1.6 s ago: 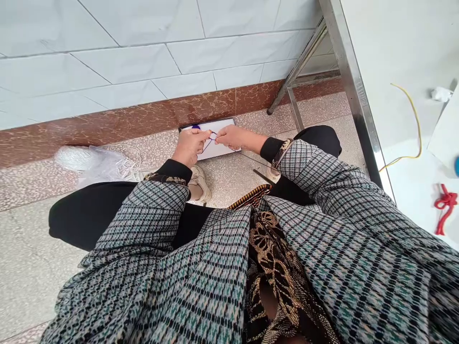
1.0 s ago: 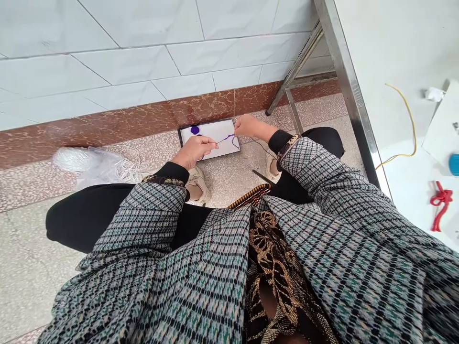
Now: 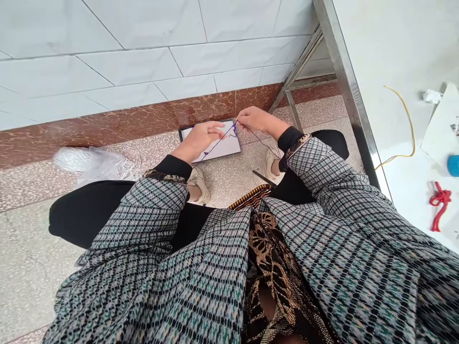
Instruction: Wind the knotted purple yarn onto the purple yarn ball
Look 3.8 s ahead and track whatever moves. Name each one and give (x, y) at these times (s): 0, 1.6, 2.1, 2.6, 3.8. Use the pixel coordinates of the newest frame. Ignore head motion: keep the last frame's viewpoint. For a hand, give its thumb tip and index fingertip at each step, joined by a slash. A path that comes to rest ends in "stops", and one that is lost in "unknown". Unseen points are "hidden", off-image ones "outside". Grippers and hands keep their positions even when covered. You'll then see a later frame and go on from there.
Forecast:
knotted purple yarn strand: (228, 131) (220, 131) (211, 129) (217, 137) (220, 137)
right hand: (240, 121)/(239, 126) (233, 143)/(235, 146) (250, 137)/(249, 142) (227, 126)/(225, 131) (224, 133)/(226, 139)

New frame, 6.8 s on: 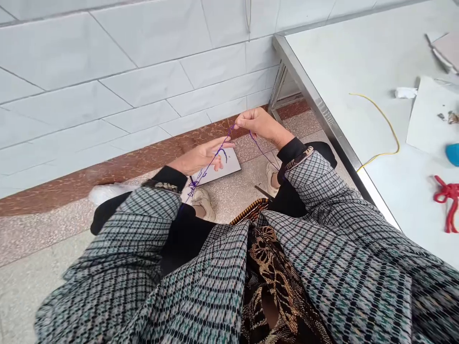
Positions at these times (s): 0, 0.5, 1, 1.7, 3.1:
knotted purple yarn strand: (221, 147) (219, 143) (213, 141) (219, 137) (225, 140)
left hand: (224, 161)/(232, 144) (208, 148)/(204, 152) (214, 133)/(213, 134) (218, 135)/(219, 133) (227, 140)/(222, 140)
right hand: (232, 121)/(235, 127) (253, 132)/(252, 137) unknown

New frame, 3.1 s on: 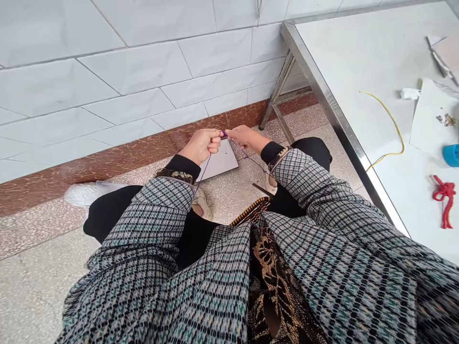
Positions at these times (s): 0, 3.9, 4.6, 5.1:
knotted purple yarn strand: (223, 136) (236, 141) (235, 126) (239, 155)
left hand: (225, 136)/(220, 136) (209, 127)/(205, 138) (193, 122)/(182, 133) (161, 168)/(146, 169)
right hand: (222, 132)/(229, 140) (303, 143)/(299, 144) (293, 122)/(303, 130) unknown

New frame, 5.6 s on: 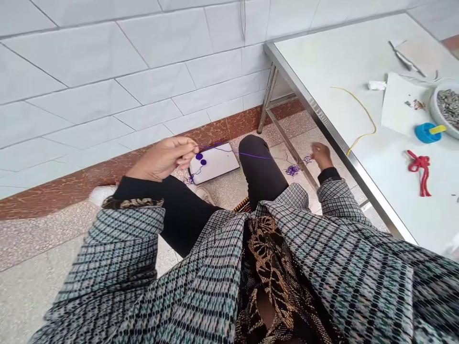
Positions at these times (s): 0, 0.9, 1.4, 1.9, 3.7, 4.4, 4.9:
knotted purple yarn strand: (240, 153) (246, 140) (251, 144) (249, 153) (251, 147) (250, 140) (250, 136)
left hand: (204, 148)/(197, 152) (203, 161)/(202, 161) (198, 154)/(196, 159) (218, 152)/(215, 156) (218, 152)/(219, 154) (210, 151)/(207, 157) (186, 140)/(185, 144)
right hand: (296, 136)/(292, 137) (298, 120)/(301, 129) unknown

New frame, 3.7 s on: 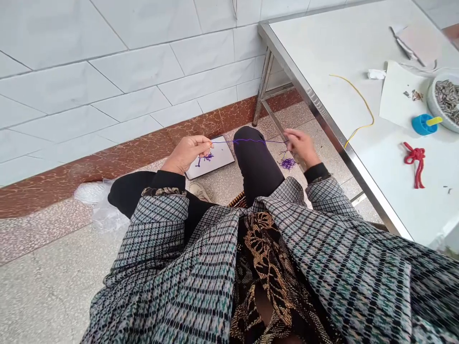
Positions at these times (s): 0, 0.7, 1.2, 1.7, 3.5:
knotted purple yarn strand: (246, 140) (244, 133) (244, 129) (248, 147) (251, 151)
left hand: (211, 146)/(212, 148) (203, 145)/(200, 151) (176, 133)/(175, 138) (205, 152)/(203, 153) (206, 155)/(205, 156)
right hand: (285, 136)/(281, 133) (290, 114)/(295, 124) unknown

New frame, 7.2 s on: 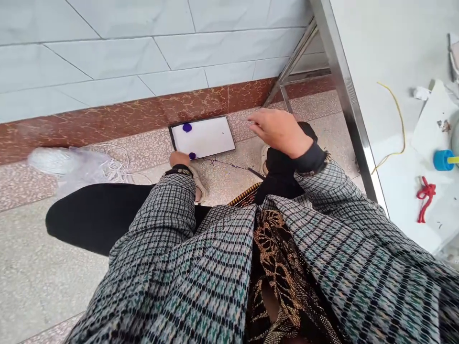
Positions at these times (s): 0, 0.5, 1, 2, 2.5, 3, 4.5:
small purple yarn ball: (192, 156) hidden hidden outside outside outside (228, 73)
knotted purple yarn strand: (226, 163) (226, 163) (218, 156) (78, 108) (116, 78) (151, 126) (202, 98)
right hand: (253, 123)/(250, 122) (251, 148)/(245, 147) (242, 179)/(252, 174) (238, 150)/(243, 154) (295, 75)/(289, 82) (222, 81)/(226, 82) (220, 60)/(224, 65)

